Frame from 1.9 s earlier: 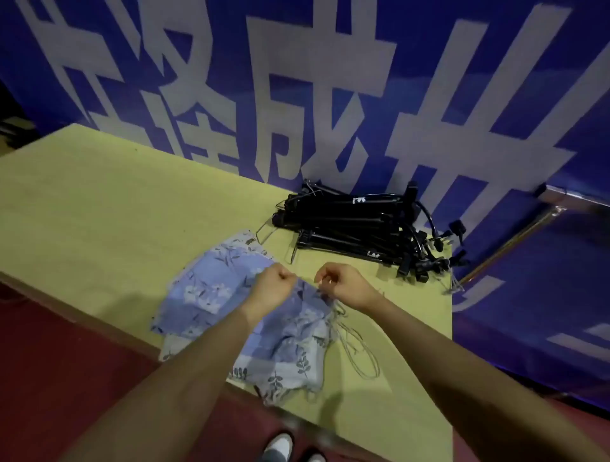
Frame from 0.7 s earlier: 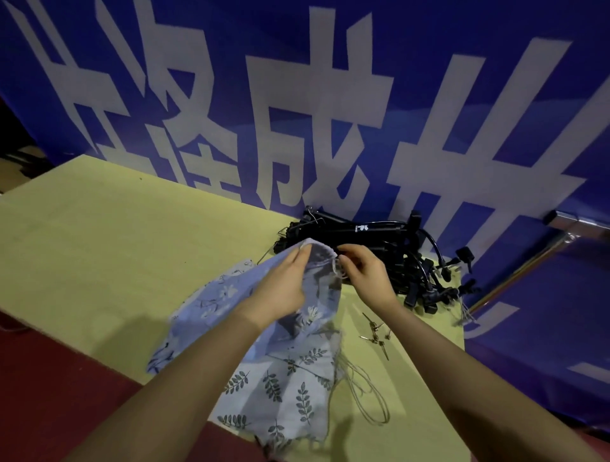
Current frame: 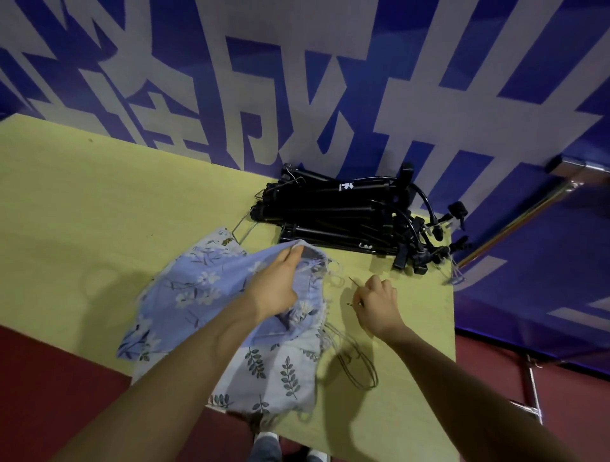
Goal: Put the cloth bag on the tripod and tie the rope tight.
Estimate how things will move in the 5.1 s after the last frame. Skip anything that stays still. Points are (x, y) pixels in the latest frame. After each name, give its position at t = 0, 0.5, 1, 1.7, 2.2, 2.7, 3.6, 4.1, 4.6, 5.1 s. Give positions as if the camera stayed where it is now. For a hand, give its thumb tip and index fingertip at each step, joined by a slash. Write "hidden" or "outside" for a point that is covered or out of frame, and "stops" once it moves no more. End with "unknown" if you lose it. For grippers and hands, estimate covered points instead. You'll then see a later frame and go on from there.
blue floral drawstring bag: (229, 291) (215, 286) (244, 291) (251, 275) (256, 277) (244, 296) (260, 303) (247, 296) (242, 291) (237, 289)
black tripod-like hand pump: (343, 191) (343, 191) (343, 191) (339, 186) (355, 175) (369, 231) (341, 228) (315, 170) (286, 161) (276, 158)
left hand: (285, 288)/(300, 242) (274, 274)/(283, 224) (265, 228)/(269, 204) (261, 216)/(267, 199) (275, 223)/(277, 193) (276, 249)/(276, 207) (305, 252)/(294, 227) (296, 226)/(281, 220) (272, 221)/(256, 220) (268, 224)/(256, 217)
right hand: (358, 296)/(358, 296) (293, 268)/(295, 268) (317, 210)/(314, 198) (324, 196)/(329, 178) (349, 185)/(353, 158) (352, 245)/(360, 212) (328, 235)/(316, 219) (300, 246)/(306, 212) (321, 211)/(307, 211) (305, 186)/(305, 201)

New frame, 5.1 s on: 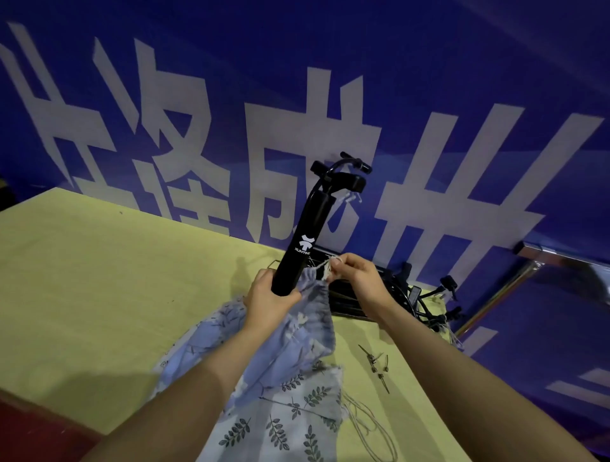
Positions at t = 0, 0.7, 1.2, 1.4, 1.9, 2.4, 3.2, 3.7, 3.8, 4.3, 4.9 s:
blue floral drawstring bag: (272, 351) (266, 353) (267, 344) (271, 343) (278, 302) (297, 296) (313, 292) (319, 293) (326, 290) (461, 325) (576, 443)
black tripod-like hand pump: (307, 238) (320, 249) (308, 256) (302, 265) (316, 240) (319, 256) (317, 214) (327, 202) (334, 193) (488, 193) outside
left hand: (296, 291)/(286, 285) (291, 304)/(291, 262) (309, 250)/(312, 204) (300, 247)/(312, 228) (300, 215)/(321, 206) (347, 229)/(328, 214) (343, 225)/(323, 213) (346, 223)/(323, 205) (357, 211)/(334, 196) (564, 215)/(516, 195) outside
right hand: (330, 261)/(331, 273) (308, 262)/(312, 253) (285, 282)/(299, 274) (306, 289)/(299, 272) (339, 190)/(340, 200) (333, 172)/(345, 190) (345, 145)/(360, 175) (378, 133)/(387, 172) (395, 115)/(403, 158) outside outside

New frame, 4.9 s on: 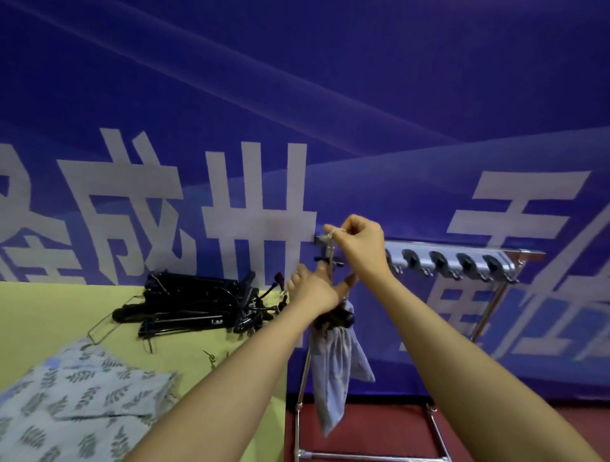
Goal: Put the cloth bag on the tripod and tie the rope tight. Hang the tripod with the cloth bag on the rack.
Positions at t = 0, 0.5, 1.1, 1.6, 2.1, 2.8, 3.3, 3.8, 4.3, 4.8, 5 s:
blue floral drawstring bag: (335, 367) (355, 371) (357, 350) (345, 343) stops
white leaf-print drawstring bag: (81, 405) (81, 405) (81, 405) (81, 405) (81, 405) (81, 405) (37, 406) (57, 374) (72, 359) (83, 363) (80, 359)
black tripod-like hand pump: (334, 319) (356, 346) (361, 319) stops
left hand: (354, 273)/(321, 271) (354, 290)/(353, 301) (366, 267)/(369, 273) (361, 281)/(364, 285) (305, 296)/(312, 297) (143, 368)/(152, 365) (153, 381)/(146, 378) (134, 362)/(157, 339) (138, 347)/(154, 302) (147, 352)/(166, 333) (146, 355)/(179, 329)
right hand: (328, 222)/(345, 238) (360, 285)/(375, 291) (380, 261)/(379, 266) (377, 277)/(375, 282) (333, 293)/(329, 299) (190, 364)/(179, 365) (157, 373)/(155, 380) (177, 324)/(174, 325) (186, 306)/(179, 301) (214, 370)/(221, 367) (220, 368)/(227, 369)

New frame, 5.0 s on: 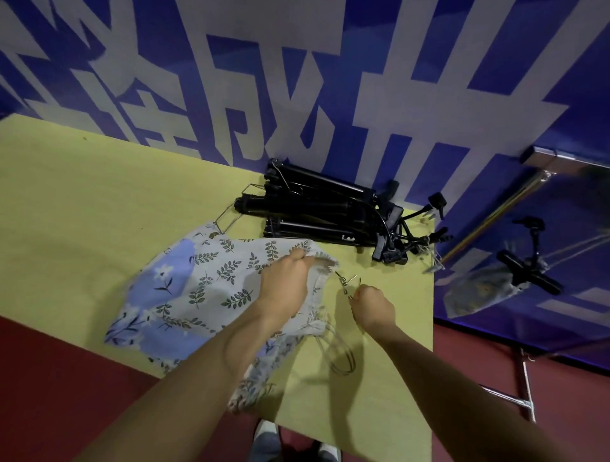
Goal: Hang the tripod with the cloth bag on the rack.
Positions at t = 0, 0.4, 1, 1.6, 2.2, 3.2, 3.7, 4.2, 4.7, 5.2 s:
white leaf-print drawstring bag: (234, 284) (234, 282) (238, 277) (277, 301) (282, 300) (285, 271) (271, 268) (261, 266) (278, 266) (273, 267)
black tripod-like hand pump: (305, 208) (305, 208) (305, 208) (309, 205) (315, 197) (376, 200) (366, 225) (361, 224) (328, 184) (305, 147)
small metal inflation needle: (354, 307) (320, 272) hidden hidden hidden hidden hidden hidden hidden hidden
left hand: (287, 275)/(321, 251) (281, 265)/(299, 229) (274, 238)/(283, 217) (257, 215)/(264, 209) (261, 215)/(269, 205) (280, 217)/(287, 176) (277, 221)/(281, 170) (264, 227)/(278, 169) (305, 210)/(294, 191) (281, 198)/(271, 192)
right hand: (354, 296)/(358, 297) (320, 270)/(322, 274) (304, 226)/(307, 230) (307, 209)/(312, 189) (315, 203)/(319, 184) (364, 218)/(376, 198) (367, 246)/(365, 224) (368, 228)/(355, 205) (334, 189)/(322, 170) (307, 225)/(311, 226)

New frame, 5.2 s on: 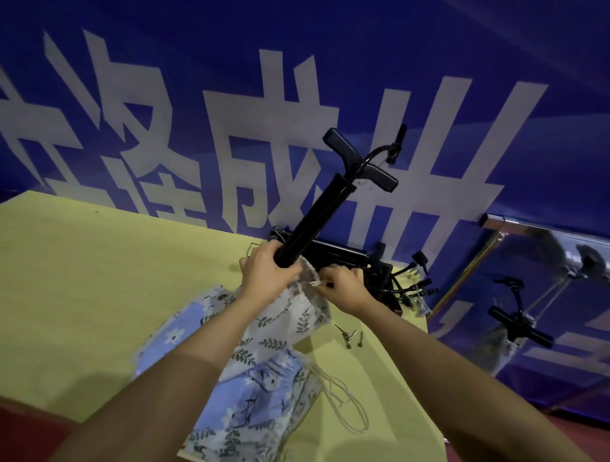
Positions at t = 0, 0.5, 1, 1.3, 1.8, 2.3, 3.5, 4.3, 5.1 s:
white leaf-print drawstring bag: (272, 329) (281, 320) (278, 316) (277, 328) (273, 327) (273, 322) (261, 292) (284, 302) (421, 341)
black tripod-like hand pump: (315, 219) (302, 223) (305, 224) (306, 241) (292, 239) (283, 248) (283, 229) (282, 229) (422, 271)
left hand: (296, 260)/(288, 255) (285, 269)/(276, 255) (282, 267)/(281, 238) (270, 273)/(275, 238) (277, 224)/(266, 184) (287, 224)/(276, 207) (291, 228)/(289, 179) (317, 223)/(303, 238) (522, 229)/(485, 226)
right hand: (316, 283)/(319, 283) (322, 248)/(319, 250) (290, 236)/(295, 221) (279, 252)/(292, 240) (267, 263)/(283, 246) (315, 253)/(303, 240) (284, 139)/(297, 166) (314, 132)/(332, 170) outside

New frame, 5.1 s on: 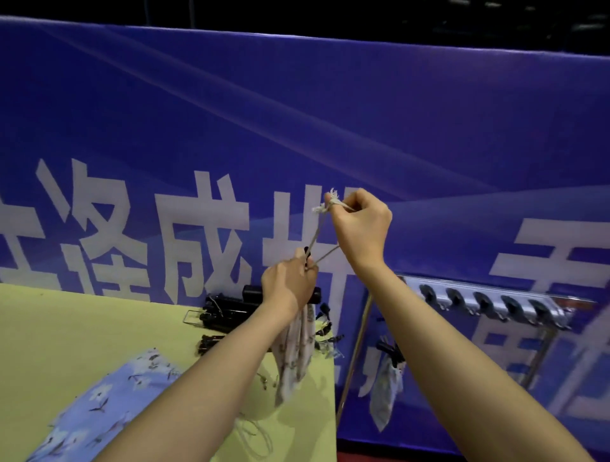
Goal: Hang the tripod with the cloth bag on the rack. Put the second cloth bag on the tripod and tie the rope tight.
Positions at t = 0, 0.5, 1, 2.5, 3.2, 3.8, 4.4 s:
white leaf-print drawstring bag: (295, 351) (399, 430) (429, 437) (416, 396) stops
blue floral drawstring bag: (105, 410) (105, 410) (105, 410) (105, 410) (105, 410) (135, 390) (144, 375)
black tripod-like hand pump: (286, 295) (396, 372) (429, 407) (421, 370) stops
left hand: (309, 255)/(301, 258) (427, 322)/(398, 331) (439, 354)/(436, 360) (422, 325)/(426, 325) (313, 344)/(316, 350) (200, 403)/(196, 413) (202, 381)/(202, 374)
right hand: (329, 193)/(342, 217) (405, 265)/(417, 281) (447, 329)/(454, 340) (450, 325)/(448, 328) (333, 342)/(334, 348) (224, 392)/(218, 389) (218, 362)/(221, 371)

